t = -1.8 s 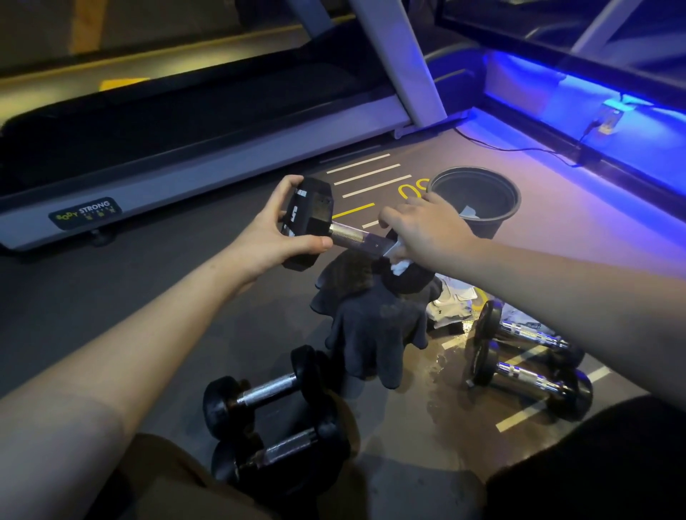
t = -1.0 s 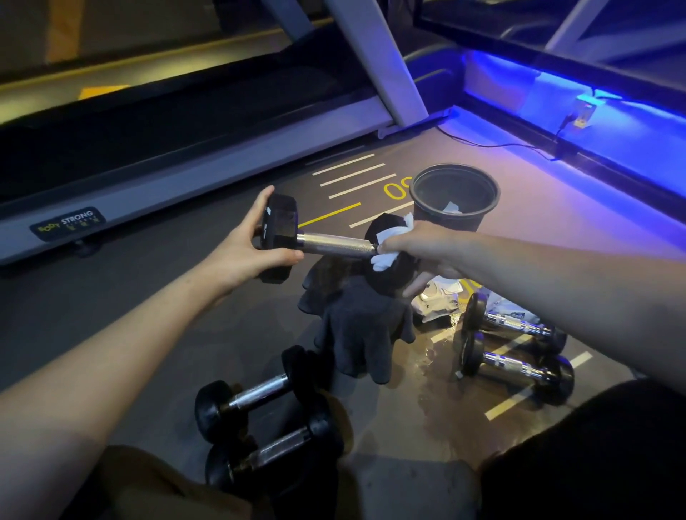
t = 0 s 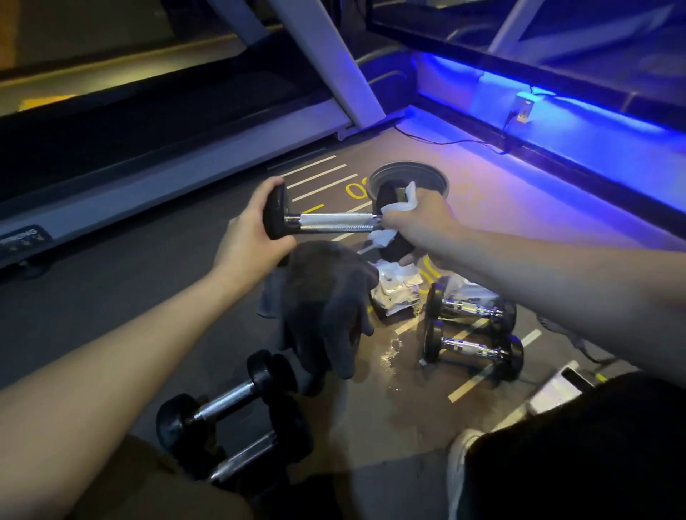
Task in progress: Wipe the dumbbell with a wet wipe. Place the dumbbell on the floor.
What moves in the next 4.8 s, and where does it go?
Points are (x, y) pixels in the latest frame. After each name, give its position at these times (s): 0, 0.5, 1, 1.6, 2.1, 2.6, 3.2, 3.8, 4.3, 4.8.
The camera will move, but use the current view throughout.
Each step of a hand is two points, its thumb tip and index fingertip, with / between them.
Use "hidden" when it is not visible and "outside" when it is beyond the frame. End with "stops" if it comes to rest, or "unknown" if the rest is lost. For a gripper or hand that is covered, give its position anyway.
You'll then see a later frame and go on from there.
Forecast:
black hex dumbbell with chrome handle: (336, 222) (469, 260) (466, 296) (470, 317) (472, 315) (471, 315) (474, 313) (480, 304) stops
white wet wipe: (394, 215) (557, 249) (536, 282) (527, 299) (523, 302) (522, 303) (513, 271) (437, 247) (299, 245) (203, 312)
left hand: (290, 242)/(284, 181) (446, 271)/(446, 219) (441, 293)/(442, 255) (449, 306)/(449, 271) (450, 300)/(453, 265) (451, 307)/(450, 267) (442, 292)/(439, 253) (399, 280)/(393, 234) (248, 283)/(238, 234) (150, 337)/(137, 291)
right hand: (382, 222)/(389, 215) (535, 264)/(549, 258) (528, 290)/(524, 287) (525, 305)/(525, 306) (521, 299)/(531, 303) (516, 301)/(534, 312) (509, 270)/(524, 264) (429, 245)/(441, 238) (287, 246)/(301, 232) (189, 312)/(200, 292)

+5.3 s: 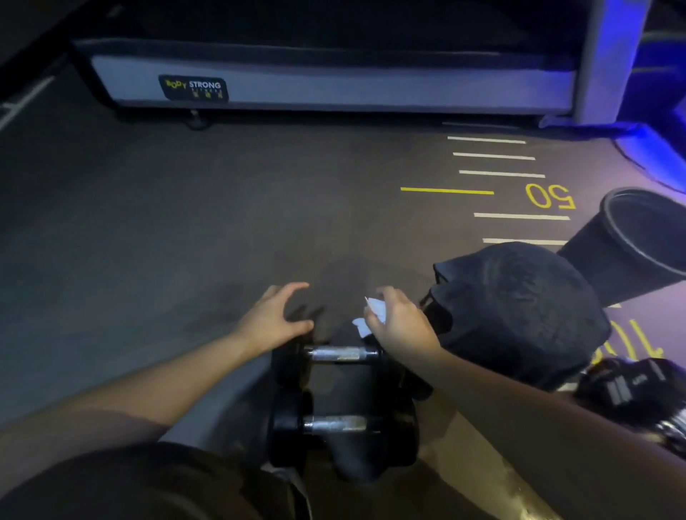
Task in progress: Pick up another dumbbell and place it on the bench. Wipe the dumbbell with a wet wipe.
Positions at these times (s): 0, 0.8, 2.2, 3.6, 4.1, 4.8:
black round dumbbell with chrome handle: (339, 354) (337, 353) (341, 282) (609, 273) stops
white wet wipe: (372, 315) (374, 341) (388, 272) (658, 283) (665, 282) (680, 288)
left hand: (311, 327)/(307, 286) (315, 355)/(293, 312) (306, 287)/(290, 237) (552, 258)/(544, 190) (563, 265)/(543, 189) (554, 207)/(545, 186)
right hand: (367, 306)/(377, 291) (365, 343)/(379, 316) (377, 290)/(393, 246) (648, 297)/(675, 249) (653, 301)/(685, 247) (659, 311)/outside

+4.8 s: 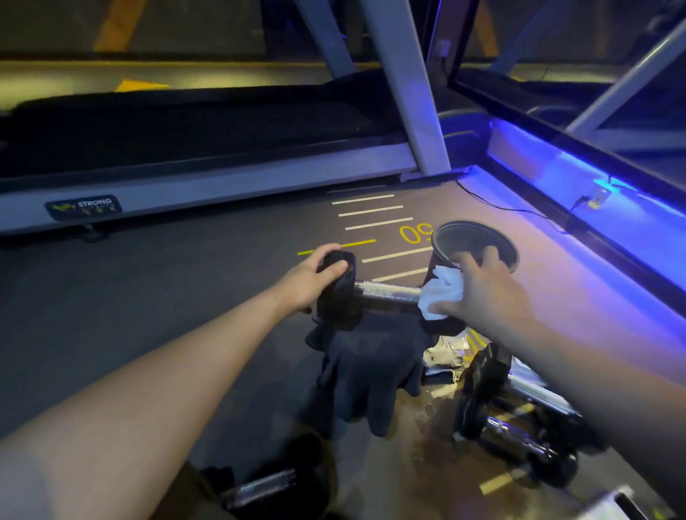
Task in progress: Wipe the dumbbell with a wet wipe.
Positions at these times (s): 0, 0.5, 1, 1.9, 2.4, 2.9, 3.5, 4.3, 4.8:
white wet wipe: (441, 292) (433, 295) (378, 294) (367, 291) (366, 293) (366, 286) (363, 286) (357, 296) (359, 288)
left hand: (343, 259)/(343, 244) (343, 261)/(343, 247) (343, 262)/(343, 247) (343, 264)/(344, 248) (343, 264)/(344, 248) (342, 263)/(343, 247) (341, 263)/(343, 249) (340, 268)/(345, 252) (338, 273)/(341, 253)
right hand: (433, 311)/(455, 264) (437, 302)/(438, 272) (383, 299)/(384, 271) (367, 292)/(369, 275) (362, 313)/(358, 270) (354, 298)/(360, 260) (354, 304)/(361, 290) (360, 296)/(361, 285) (366, 308)/(368, 309)

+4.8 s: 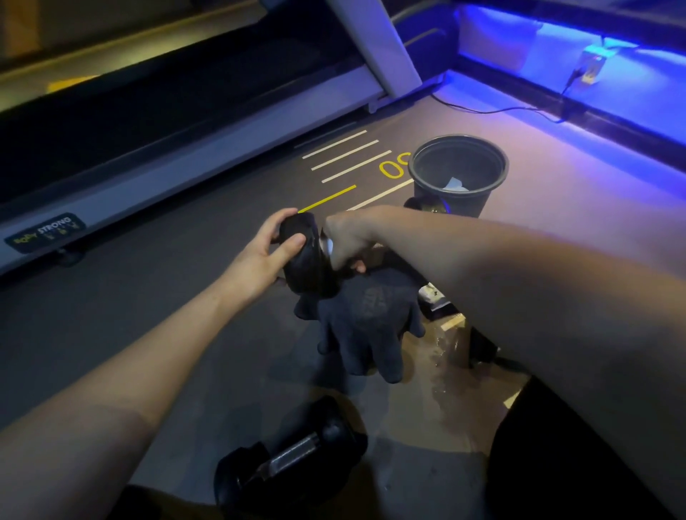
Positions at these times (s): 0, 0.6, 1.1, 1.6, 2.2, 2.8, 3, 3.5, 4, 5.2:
white wet wipe: (328, 246) (330, 246) (331, 247) (359, 246) (339, 248) (368, 244) (372, 242) (366, 244) (363, 245) (403, 239)
right hand: (341, 265)/(343, 265) (329, 253)/(330, 244) (335, 265)/(340, 252) (367, 259)/(368, 239) (346, 263)/(349, 247) (373, 273)/(373, 228) (366, 260)/(358, 217) (365, 259)/(370, 234) (365, 260)/(367, 228) (390, 230)/(385, 225)

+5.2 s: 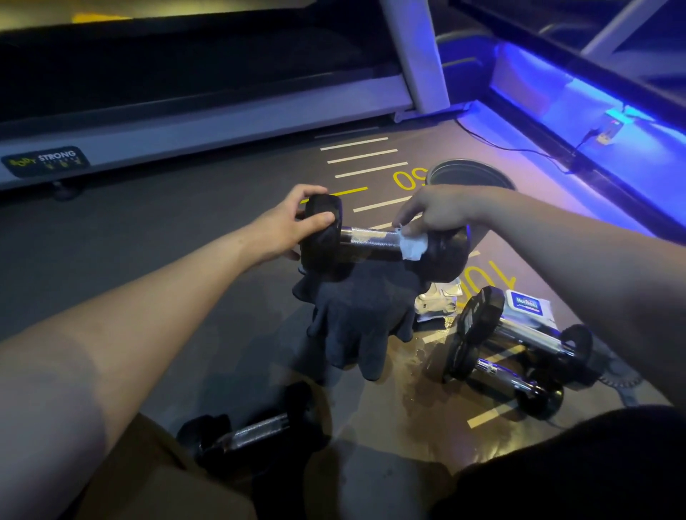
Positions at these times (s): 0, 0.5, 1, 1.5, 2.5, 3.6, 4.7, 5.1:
white wet wipe: (413, 244) (415, 247) (409, 249) (413, 246) (413, 247) (412, 248) (365, 241) (389, 244)
right hand: (403, 233)/(398, 228) (409, 257)/(403, 230) (412, 265)/(410, 212) (413, 264)/(399, 228) (405, 263)/(390, 227) (405, 263)/(396, 219) (353, 258)/(339, 200) (379, 263)/(368, 206)

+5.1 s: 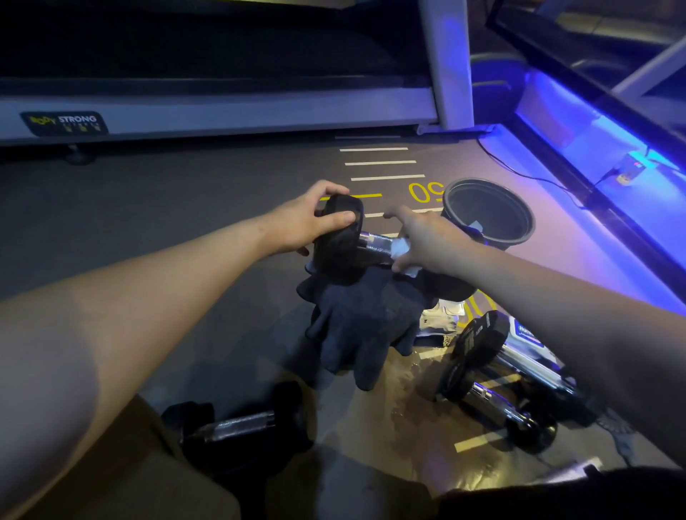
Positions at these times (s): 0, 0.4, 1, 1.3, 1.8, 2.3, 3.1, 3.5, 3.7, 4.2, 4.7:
black round dumbbell with chrome handle: (393, 252) (391, 251) (394, 251) (395, 252) (395, 250) (395, 250) (397, 251) (364, 227) (297, 211) (174, 277) (218, 308)
white wet wipe: (403, 254) (417, 255) (427, 243) (432, 230) (462, 218) (461, 227) (459, 236) (428, 208) (362, 194) (223, 250) (254, 289)
left hand: (353, 213)/(349, 194) (350, 213)/(346, 194) (354, 211)/(349, 192) (352, 213)/(349, 194) (350, 212)/(348, 194) (357, 215)/(348, 194) (365, 244)/(353, 194) (326, 225)/(313, 167) (251, 211)/(229, 148) (127, 291)/(106, 247) (190, 323)/(174, 291)
right hand: (391, 272)/(387, 213) (404, 268)/(397, 212) (427, 234)/(422, 203) (449, 218)/(438, 198) (471, 211)/(467, 202) (452, 229)/(458, 216) (438, 256)/(459, 225) (412, 226)/(435, 195) (343, 211)/(365, 176) (215, 266)/(227, 234) (247, 297)/(260, 279)

